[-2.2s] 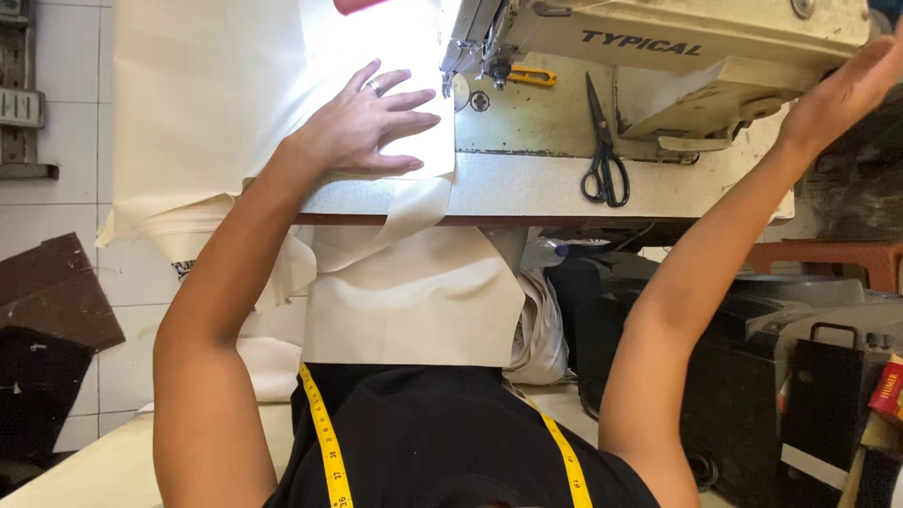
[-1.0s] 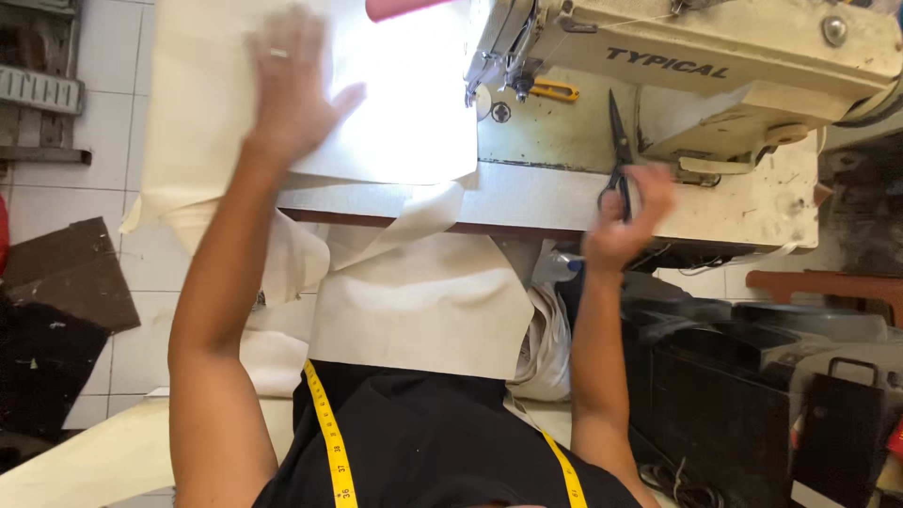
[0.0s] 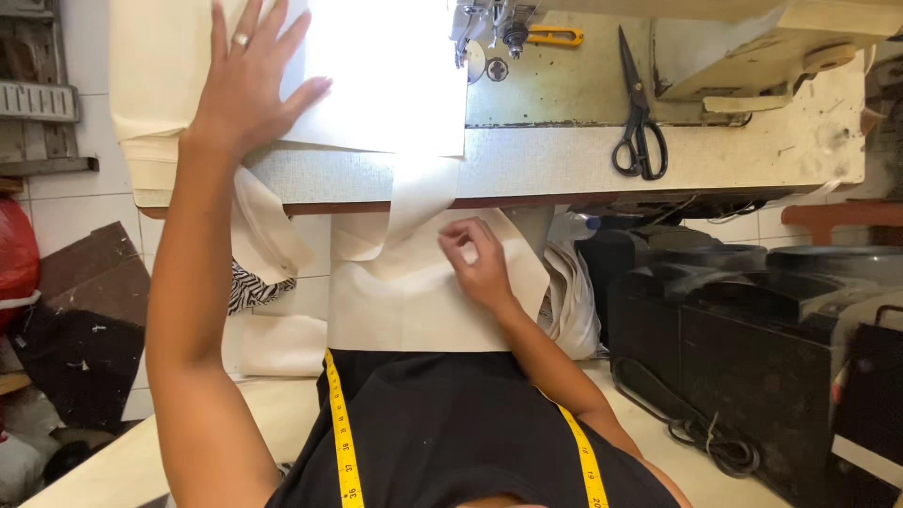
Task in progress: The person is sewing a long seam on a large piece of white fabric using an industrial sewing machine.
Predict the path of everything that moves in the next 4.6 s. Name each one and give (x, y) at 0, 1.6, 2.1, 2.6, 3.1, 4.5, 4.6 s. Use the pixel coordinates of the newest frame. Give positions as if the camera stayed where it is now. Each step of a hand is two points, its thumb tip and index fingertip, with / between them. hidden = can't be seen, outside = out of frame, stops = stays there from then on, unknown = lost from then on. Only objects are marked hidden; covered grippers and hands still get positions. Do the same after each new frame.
large white fabric panel: (293, 73) (295, 104) stops
white fabric strip: (412, 212) (412, 212) (412, 212) (426, 220) (440, 218) stops
black tailor scissors: (638, 110) (638, 110) (640, 113) (655, 109) (589, 167) (528, 152) (527, 151)
left hand: (327, 77)/(308, 13) (298, 418)/(282, 447) (393, 225)/(392, 215) (441, 237)/(410, 263) (444, 239)/(461, 250) stops
right hand: (440, 242)/(442, 234) (586, 191)/(579, 194) (641, 148)/(658, 121) (663, 151)/(671, 101) (619, 203)/(592, 165) (562, 183)/(534, 169) (559, 183)/(534, 170)

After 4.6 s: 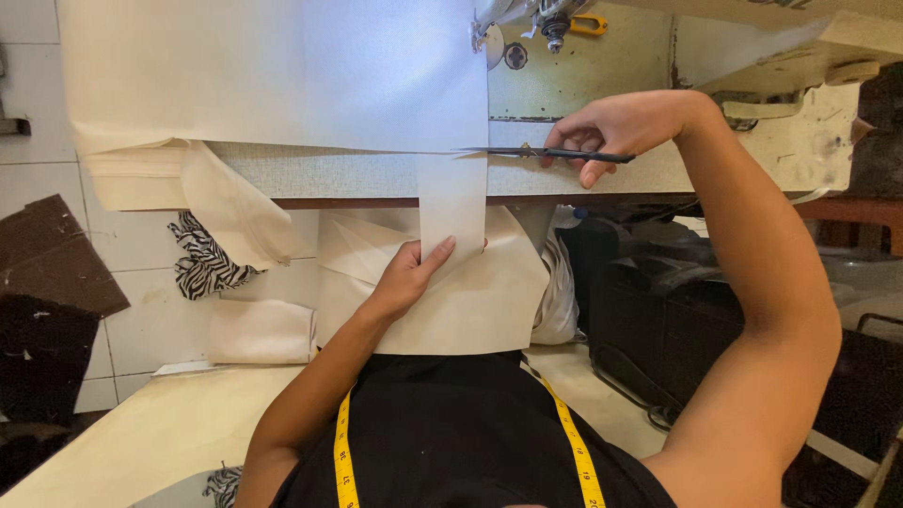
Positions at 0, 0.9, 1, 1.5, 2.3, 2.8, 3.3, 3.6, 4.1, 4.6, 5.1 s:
white fabric strip: (451, 219) (453, 220) (454, 220) (455, 219) (458, 220) (458, 220) (459, 221) (459, 222) (472, 233) (489, 241) (497, 250)
black tailor scissors: (543, 151) (544, 151) (544, 151) (543, 154) (523, 152) (513, 154) (506, 155) (500, 156) (513, 168) (601, 146) (586, 140)
left hand: (451, 242)/(468, 251) (452, 242)/(471, 252) (451, 243)/(470, 250) (453, 242)/(472, 256) (460, 235)/(463, 261) (460, 233)/(463, 261) (461, 235)/(464, 262) (461, 237)/(464, 263) (471, 255)/(470, 282) (495, 266)/(488, 292) (515, 272)/(516, 286)
right hand: (578, 188)/(548, 170) (579, 190)/(551, 168) (581, 190)/(553, 166) (579, 191)/(553, 169) (568, 192)/(542, 164) (556, 196)/(541, 165) (548, 198)/(532, 167) (539, 199)/(523, 168) (550, 216)/(535, 175) (629, 194)/(639, 155) (620, 181)/(637, 148)

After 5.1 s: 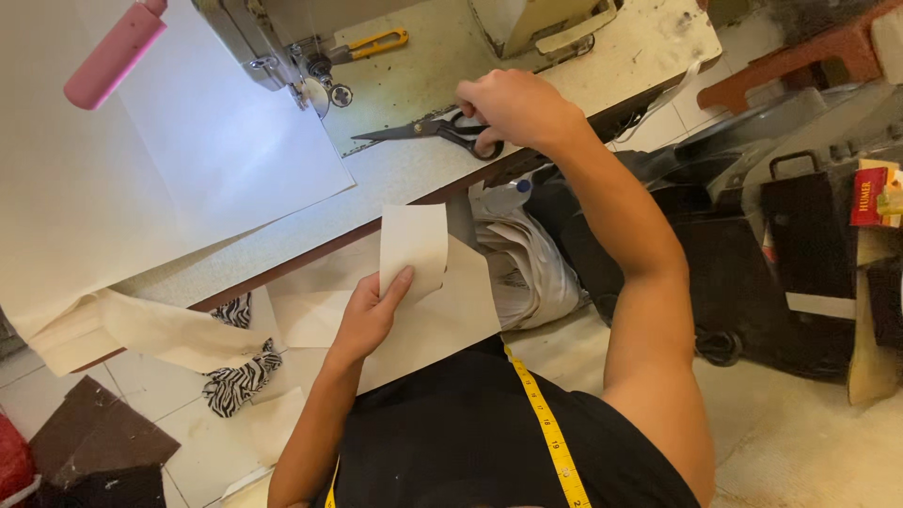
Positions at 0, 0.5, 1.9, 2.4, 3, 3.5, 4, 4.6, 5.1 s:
large white fabric panel: (148, 155) (148, 155) (108, 160) (115, 183) (122, 190) (133, 232) (148, 233) (143, 238) (139, 235)
white fabric strip: (413, 257) (445, 258) (386, 279) stops
black tailor scissors: (435, 128) (415, 151) stops
yellow thread snips: (370, 47) (370, 47) (370, 47) (370, 47) (370, 47) (358, 55) (361, 80) (307, 160) (297, 170)
left hand: (409, 271)/(426, 282) (427, 293)/(445, 277) (358, 179)/(300, 127) (359, 190)/(310, 135) (358, 189)/(305, 133) (341, 265)/(294, 208) (296, 193)/(258, 188) (313, 205)/(271, 171) (308, 200)/(272, 165)
right hand: (482, 148)/(479, 114) (459, 243)/(440, 215) unknown

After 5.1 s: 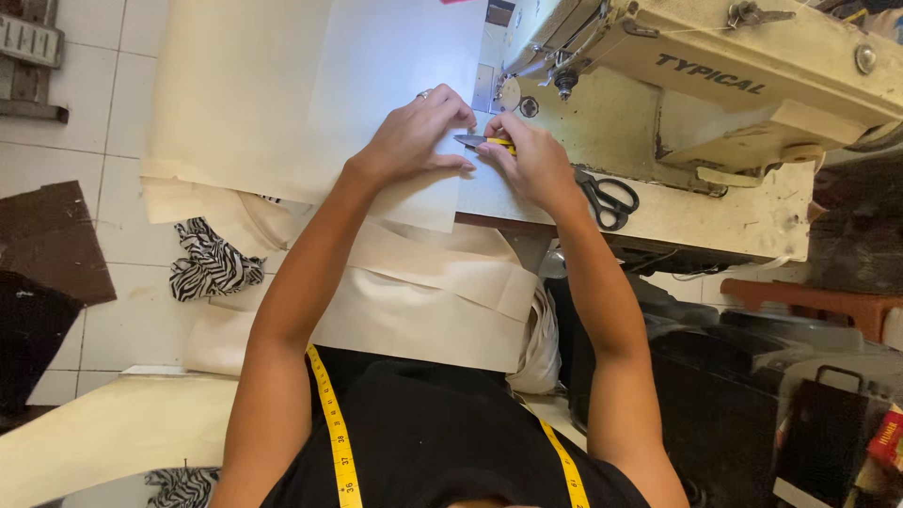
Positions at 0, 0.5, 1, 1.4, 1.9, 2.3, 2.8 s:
large white fabric panel: (310, 107) (314, 97) (317, 98) (324, 92) (327, 92) (324, 82) (330, 75)
yellow thread snips: (488, 143) (504, 142) (499, 135) (497, 136) (528, 132) (607, 132) (592, 125)
left hand: (470, 170)/(466, 126) (463, 106)/(472, 105) (438, 99)/(452, 98) (444, 101)/(456, 96) (450, 109)/(457, 99) (485, 161)/(492, 130) (485, 161)/(485, 144)
right hand: (483, 147)/(491, 141) (496, 150)/(509, 140) (489, 142)/(503, 129) (482, 147)/(497, 131) (515, 136)/(529, 129) (534, 128)/(537, 115) (517, 126)/(496, 113)

